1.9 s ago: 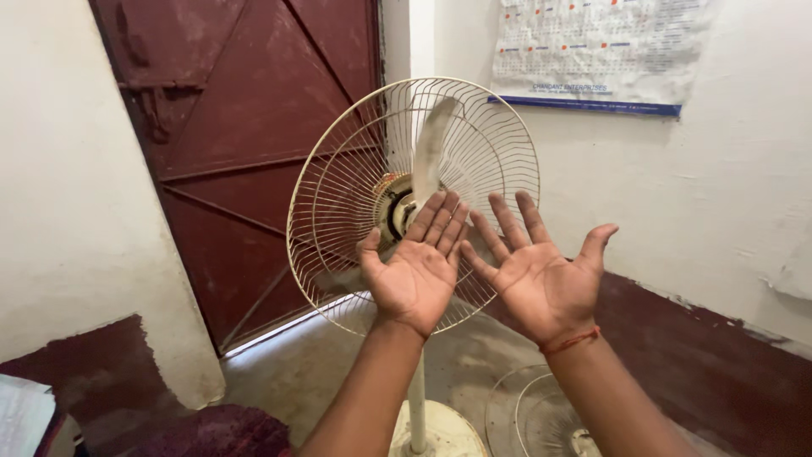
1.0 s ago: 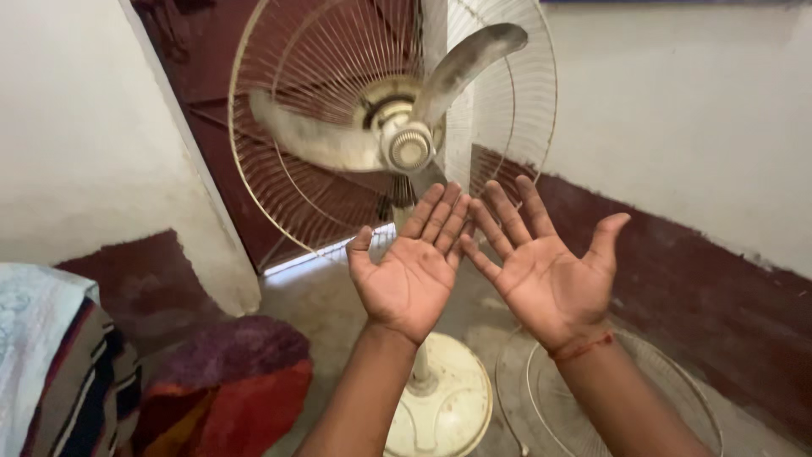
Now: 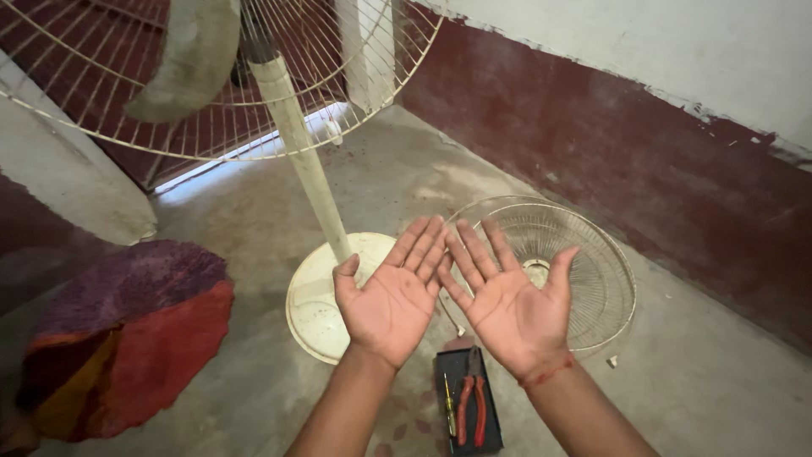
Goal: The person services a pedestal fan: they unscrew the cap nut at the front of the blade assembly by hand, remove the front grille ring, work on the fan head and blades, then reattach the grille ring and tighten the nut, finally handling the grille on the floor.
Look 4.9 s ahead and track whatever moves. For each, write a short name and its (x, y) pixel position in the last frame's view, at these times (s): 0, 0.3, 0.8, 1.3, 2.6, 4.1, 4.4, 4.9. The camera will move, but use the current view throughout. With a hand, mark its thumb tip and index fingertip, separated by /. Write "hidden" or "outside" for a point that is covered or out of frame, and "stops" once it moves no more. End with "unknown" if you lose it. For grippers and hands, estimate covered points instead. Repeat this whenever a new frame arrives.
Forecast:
cream plastic grille ring: (495, 197) (495, 197) (495, 197) (495, 197) (495, 197) (513, 197) (508, 191) (523, 150)
left hand: (353, 252)/(424, 219) (364, 268)/(432, 239) (379, 267)/(443, 239) (402, 249)/(461, 221) (475, 142)/(533, 157) (433, 321)/(422, 325) (436, 274)/(441, 281) (516, 246)/(514, 235)
right hand: (582, 245)/(483, 218) (578, 262)/(485, 238) (580, 262)/(490, 243) (603, 251)/(514, 226) (711, 171)/(648, 165) (519, 304)/(519, 290) (513, 286)/(509, 279) (500, 212)/(487, 217)

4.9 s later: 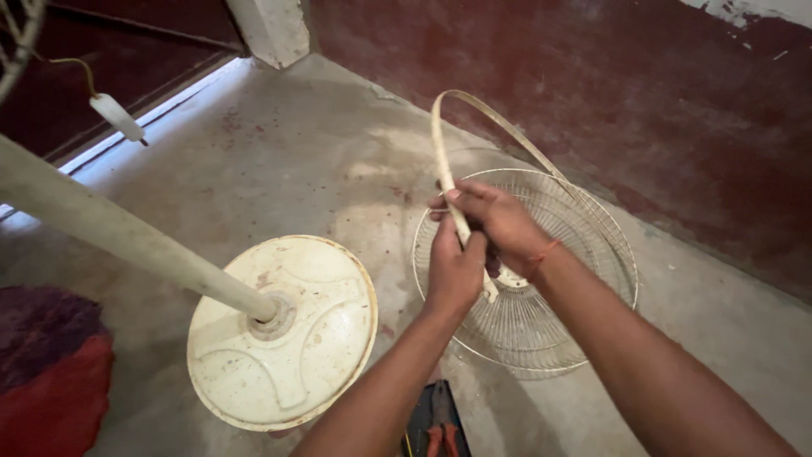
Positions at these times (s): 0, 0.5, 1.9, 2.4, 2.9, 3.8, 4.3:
cream plastic grille ring: (476, 102) (522, 36) outside hidden outside outside (521, 154)
left hand: (482, 236)/(479, 220) (476, 108)/(492, 110) (451, 139)/(477, 138) (382, 147)/(379, 142) (337, 224)/(353, 213) (393, 334)/(385, 354) (401, 351)/(363, 327)
right hand: (455, 195)/(439, 201) (497, 218)/(483, 209) (617, 3)/outside outside (687, 128)/(676, 165) (528, 132)/(612, 61) (396, 405)/(374, 365)

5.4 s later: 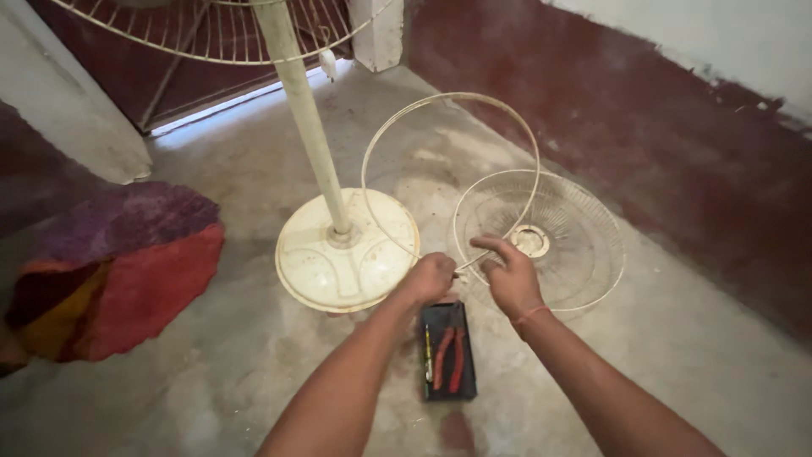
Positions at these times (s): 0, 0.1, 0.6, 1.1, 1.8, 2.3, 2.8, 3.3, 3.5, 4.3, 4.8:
cream plastic grille ring: (457, 95) (460, 88) (489, 106) (483, 111) (456, 160) (445, 170) (459, 178) (456, 194) (467, 195) (467, 191) (452, 225)
small metal screw: hidden hidden hidden hidden hidden (496, 267) (499, 245) (495, 234) (499, 234) (520, 225) (544, 229)
left hand: (457, 260)/(457, 277) (464, 261)/(467, 279) (466, 293)/(461, 304) (459, 301)/(462, 316) (456, 287)/(469, 291) (459, 240)/(473, 252) (467, 226)/(476, 229) (457, 212)/(467, 218) (455, 209)/(469, 217) (469, 199)/(473, 199) (460, 224)/(463, 229)
right hand: (486, 260)/(479, 243) (500, 261)/(493, 246) (453, 306)/(448, 299) (437, 332)/(436, 329) (472, 289)/(463, 289) (526, 240)/(491, 242) (532, 228)/(499, 219) (530, 217)/(492, 206) (528, 220)/(495, 203) (556, 189)/(507, 177) (627, 169)/(511, 155)

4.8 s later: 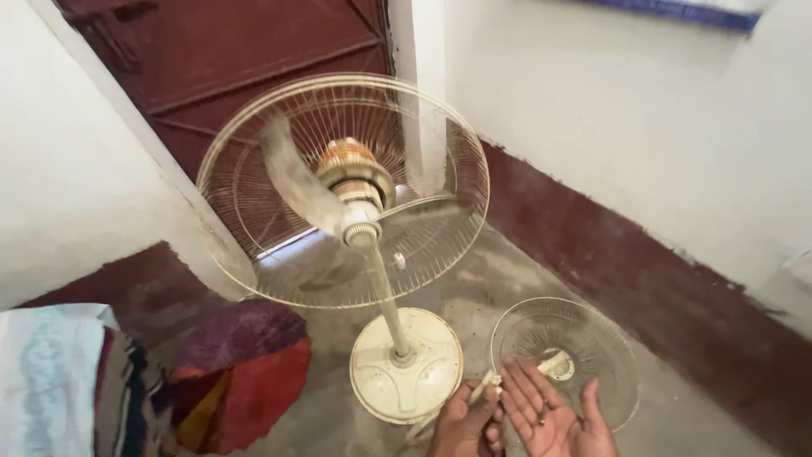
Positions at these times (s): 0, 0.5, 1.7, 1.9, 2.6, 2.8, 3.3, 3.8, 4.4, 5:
cream plastic grille ring: (485, 386) (456, 388) (371, 299) (373, 286) (354, 302) (345, 286) (355, 247) (347, 214) (333, 204) (330, 192)
small metal screw: (542, 419) (533, 424) (437, 293) hidden hidden hidden hidden hidden hidden hidden
left hand: (490, 389)/(493, 387) (456, 392)/(462, 387) (378, 291)/(384, 301) (379, 281)/(384, 292) (342, 331)/(351, 324) (319, 308)/(321, 295) (277, 279)/(293, 254) (266, 241)/(279, 218) (234, 217)/(248, 183) (236, 198)/(253, 162)
right hand: (598, 377)/(519, 364) (603, 344)/(491, 345) (519, 221)/(415, 242) (454, 248)/(426, 259) (411, 270)/(403, 253) (426, 254)/(416, 238) (436, 218)/(427, 205) (434, 182)/(426, 165) (435, 145)/(424, 128) (429, 126)/(418, 106)

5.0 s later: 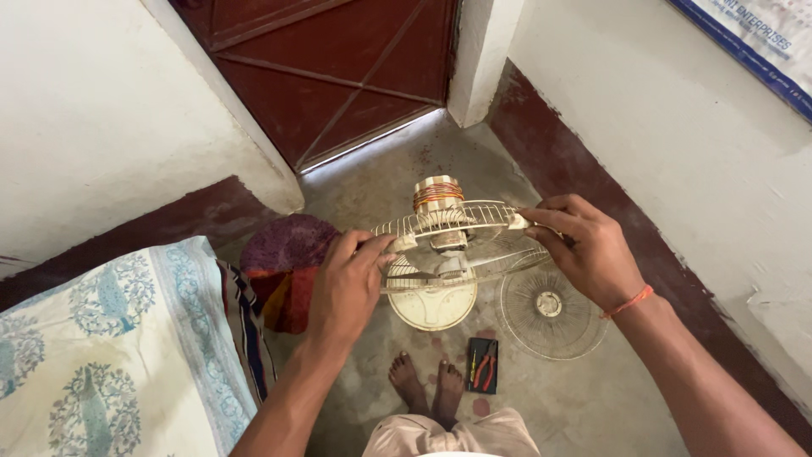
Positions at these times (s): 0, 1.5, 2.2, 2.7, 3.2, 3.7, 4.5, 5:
left hand: (377, 264)/(388, 235) (371, 258)/(383, 233) (374, 252)/(384, 229) (376, 250)/(383, 229) (374, 249)/(382, 225) (360, 245)/(369, 222) (374, 250)/(389, 225) (417, 249)/(426, 228)
right hand: (531, 235)/(525, 211) (529, 232)/(522, 211) (530, 228)/(525, 207) (529, 228)/(523, 209) (531, 229)/(525, 209) (534, 225)/(527, 204) (520, 231)/(512, 209) (501, 239)/(489, 219)

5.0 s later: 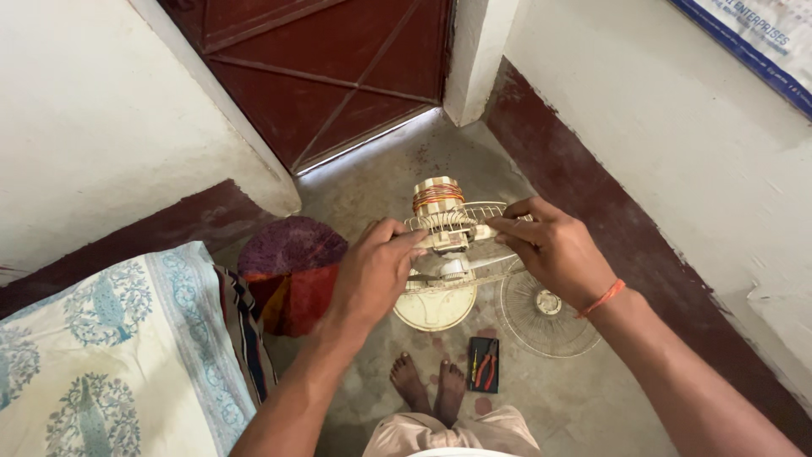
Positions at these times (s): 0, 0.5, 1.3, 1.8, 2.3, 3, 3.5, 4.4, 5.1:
cream plastic grille ring: (450, 282) (450, 277) (452, 278) (455, 277) (458, 274) (460, 278) (462, 278) (464, 278) (469, 277)
left hand: (417, 252)/(426, 231) (425, 251)/(432, 232) (428, 255)/(431, 234) (438, 252)/(443, 231) (453, 250)/(450, 232) (455, 252)/(452, 228) (462, 248)/(459, 228) (464, 244)/(461, 226) (464, 237)/(453, 209)
right hand: (502, 240)/(489, 220) (496, 243)/(481, 222) (497, 243)/(484, 227) (497, 248)/(481, 229) (495, 248)/(480, 232) (495, 249)/(481, 232) (494, 255)/(478, 232) (495, 233)/(486, 217) (474, 228)/(468, 209)

